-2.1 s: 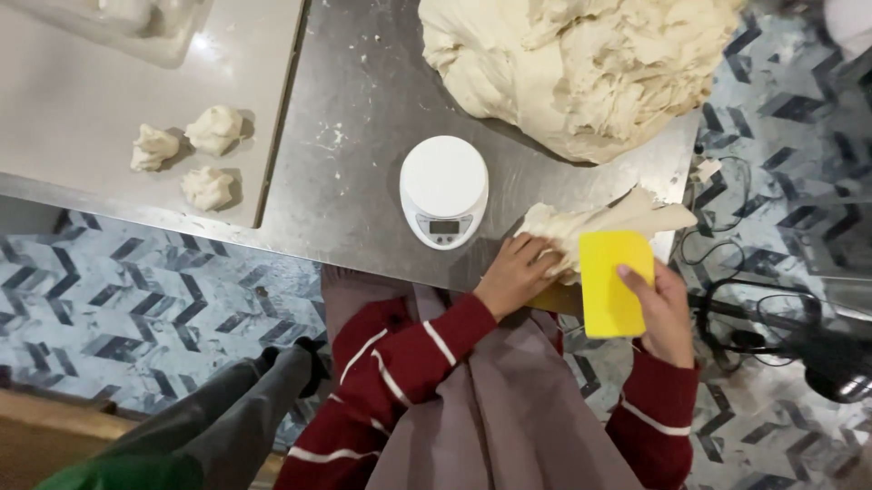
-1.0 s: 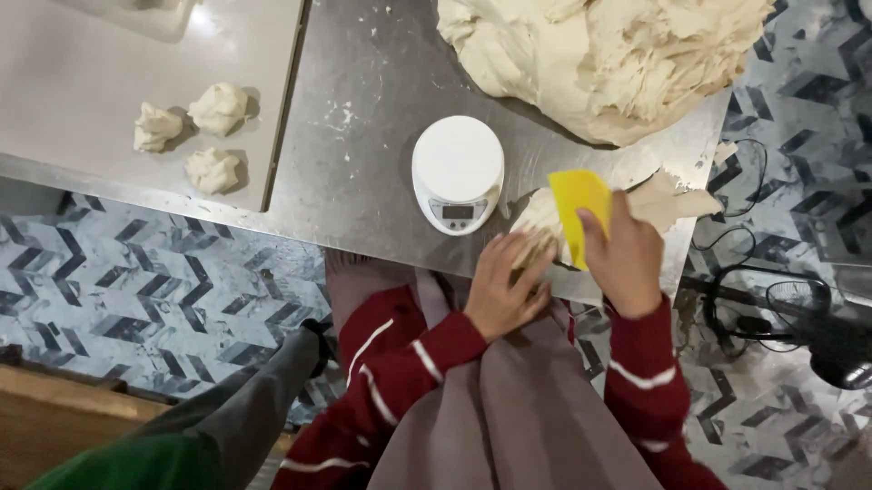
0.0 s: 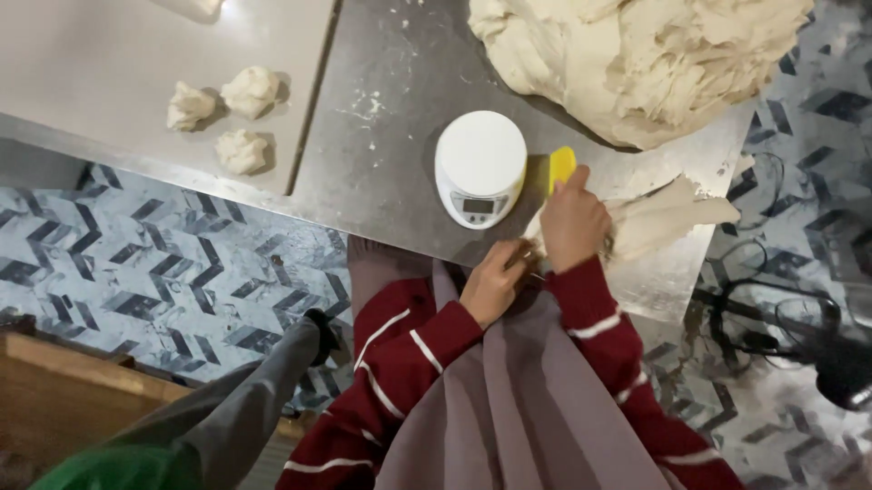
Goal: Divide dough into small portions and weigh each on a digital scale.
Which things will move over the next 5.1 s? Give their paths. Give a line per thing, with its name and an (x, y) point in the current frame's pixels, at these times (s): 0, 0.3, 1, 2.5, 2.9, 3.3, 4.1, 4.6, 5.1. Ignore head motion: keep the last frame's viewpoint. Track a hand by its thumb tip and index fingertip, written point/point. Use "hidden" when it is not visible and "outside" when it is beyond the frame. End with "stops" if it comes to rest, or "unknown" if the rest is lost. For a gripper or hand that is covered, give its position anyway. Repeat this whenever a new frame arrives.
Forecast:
yellow plastic dough scraper: (560, 170) (563, 271) (562, 272) (603, 238) (610, 247) (560, 234) (557, 219) (568, 248) (567, 241)
small dough portion: hidden (530, 252) (495, 138) (485, 140) stops
left hand: (516, 273)/(528, 256) (534, 275)/(532, 231) (516, 137)/(497, 150) (553, 262)/(564, 224) (546, 255)/(548, 229) (530, 247)/(541, 223) (499, 157)/(496, 129) (402, 210)/(374, 179) (431, 160)/(415, 131)
right hand: (557, 183)/(578, 179) (561, 271)/(590, 259) (565, 262)/(576, 251) (609, 231)/(638, 226) (616, 242)/(641, 235) (558, 239)/(583, 230) (559, 214)/(583, 209) (577, 241)/(596, 237) (575, 234)/(578, 221)

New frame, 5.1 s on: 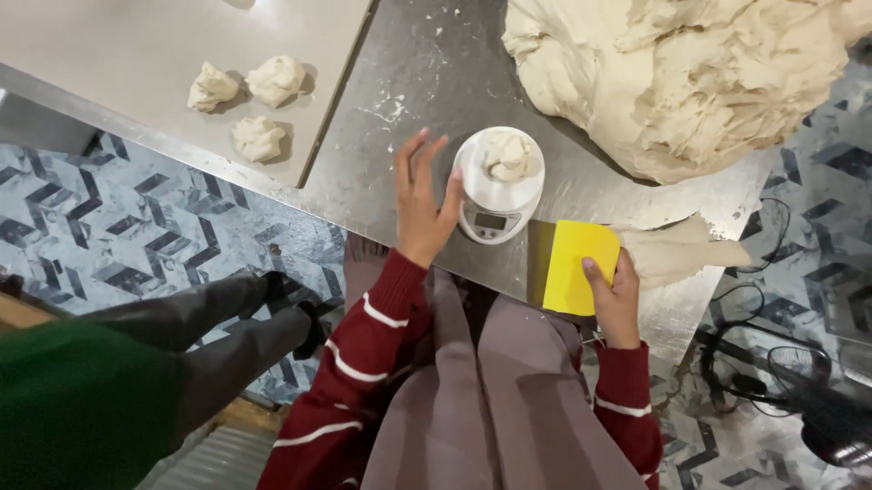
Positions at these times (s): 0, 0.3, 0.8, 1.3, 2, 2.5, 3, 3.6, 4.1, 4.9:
yellow plastic dough scraper: (579, 267) (581, 264) (583, 258) (585, 257) (673, 330) (591, 281) (576, 229) (654, 296) (622, 274) (585, 269)
small dough portion: (508, 157) (508, 157) (525, 151) (346, 39) (287, 30) stops
small dough portion: hidden hidden hidden hidden hidden hidden (535, 265) (511, 169) stops
left hand: (454, 171)/(442, 139) (476, 158)/(471, 135) (541, 173)/(537, 145) (322, 27)/(299, 12) (611, 301)/(650, 222) (552, 281)/(572, 258) (524, 288)/(538, 262) (518, 211)/(515, 163) (579, 269)/(595, 260) (529, 287)/(551, 271)
right hand: (588, 261)/(592, 248) (589, 254)/(593, 241) (591, 251)/(593, 240) (595, 248)/(598, 236) (696, 319)/(670, 306) (592, 285)/(621, 272) (580, 223)/(605, 225) (666, 294)/(686, 293) (625, 269)/(651, 266) (583, 269)/(614, 257)

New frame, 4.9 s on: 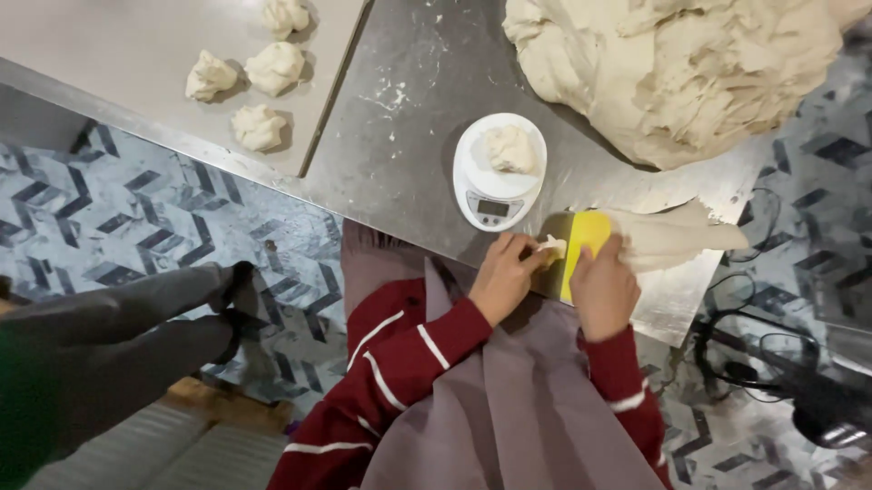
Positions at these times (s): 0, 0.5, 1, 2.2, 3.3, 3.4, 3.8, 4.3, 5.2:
yellow plastic dough scraper: (585, 249) (587, 279) (645, 268) (651, 262) (609, 237) (603, 225) (619, 225) (583, 231) (588, 286)
long strip of dough: (665, 235) (665, 235) (673, 226) (638, 230) (671, 227) (675, 228) (687, 229) (668, 227) (655, 233)
small dough portion: hidden hidden hidden hidden hidden hidden (567, 239) (557, 235) (529, 221)
left hand: (530, 268)/(552, 250) (484, 178)/(502, 156) (593, 271)/(623, 230) outside (571, 246)/(569, 231) (561, 246)/(561, 231) (546, 296)/(537, 246) (535, 261)/(566, 235) (534, 243)/(542, 215)
right hand: (583, 249)/(613, 237) (590, 272)/(615, 274) (649, 266)/(678, 272) (658, 259)/(681, 266) (610, 238)/(636, 235) (604, 226)/(628, 225) (623, 220)/(649, 212) (581, 245)/(603, 240) (595, 278)/(605, 271)

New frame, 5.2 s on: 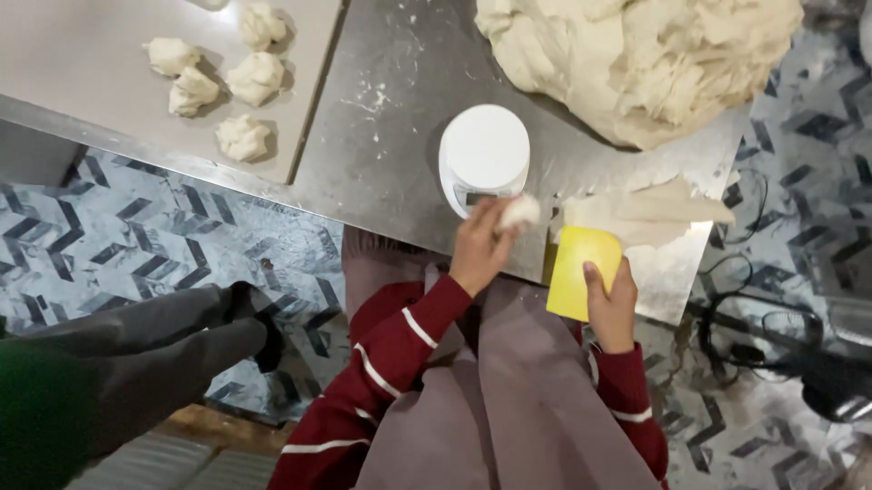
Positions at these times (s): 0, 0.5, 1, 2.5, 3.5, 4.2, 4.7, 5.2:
yellow plastic dough scraper: (582, 272) (628, 273) (607, 223) (474, 141) (628, 248) (625, 244) (510, 162) (460, 123)
small dough portion: (518, 212) (492, 158) (492, 158) (510, 145) (496, 151) (496, 151) (495, 150) (497, 143)
left hand: (524, 233)/(530, 205) (562, 214)/(557, 138) (561, 245)/(587, 219) (459, 179)/(462, 153) (550, 295)/(571, 257) (519, 156)/(491, 86) (482, 172)/(476, 148) (456, 185)/(460, 160)
right hand: (589, 264)/(597, 256) (641, 269)/(651, 259) (604, 232)/(622, 241) (475, 158)/(494, 141) (643, 241)/(647, 229) (638, 235)/(641, 217) (519, 179)/(535, 172) (468, 154)/(476, 128)

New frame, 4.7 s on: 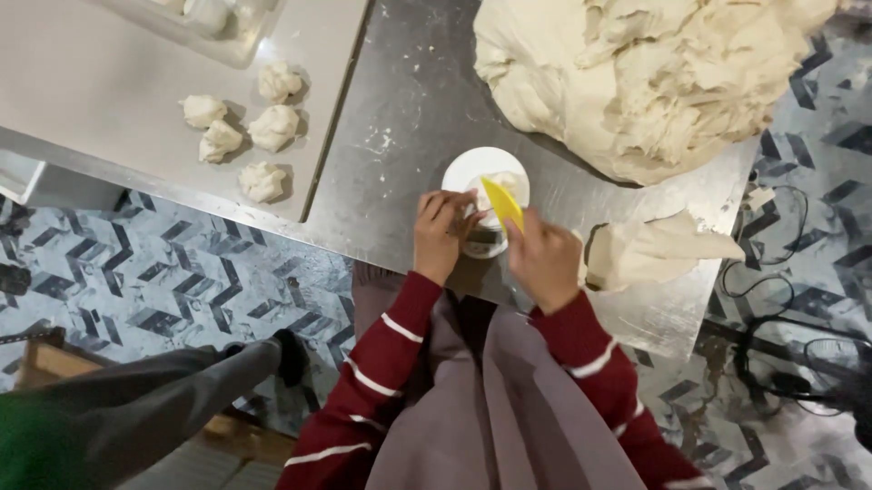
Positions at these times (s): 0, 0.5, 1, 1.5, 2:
yellow plastic dough scraper: (503, 206) (458, 166) (581, 274) (661, 307) (666, 298)
left hand: (478, 213)/(470, 192) (455, 224)/(457, 201) (410, 218)/(406, 200) (573, 303)/(605, 270) (527, 341)/(536, 330)
right hand: (512, 221)/(528, 215) (465, 196)/(473, 171) (581, 271)/(600, 258) (673, 309)/(680, 302) (684, 296)/(696, 286)

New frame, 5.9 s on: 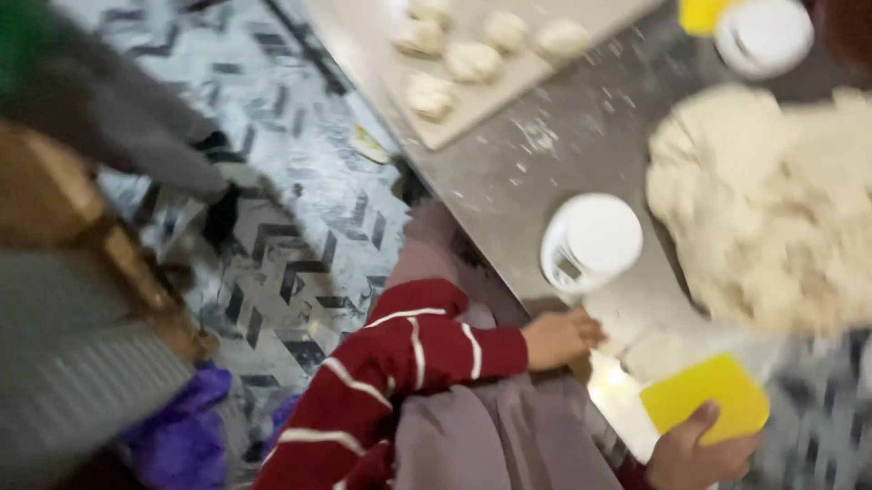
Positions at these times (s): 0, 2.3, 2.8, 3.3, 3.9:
yellow plastic dough scraper: (704, 399) hidden hidden hidden (667, 353)
small dough portion: (609, 331) (640, 154) (685, 154) (669, 195) (621, 215)
left hand: (584, 351)/(604, 340) (652, 212)/(650, 184) (700, 207)/(693, 178) (699, 225)/(693, 174) (635, 209)/(643, 174)

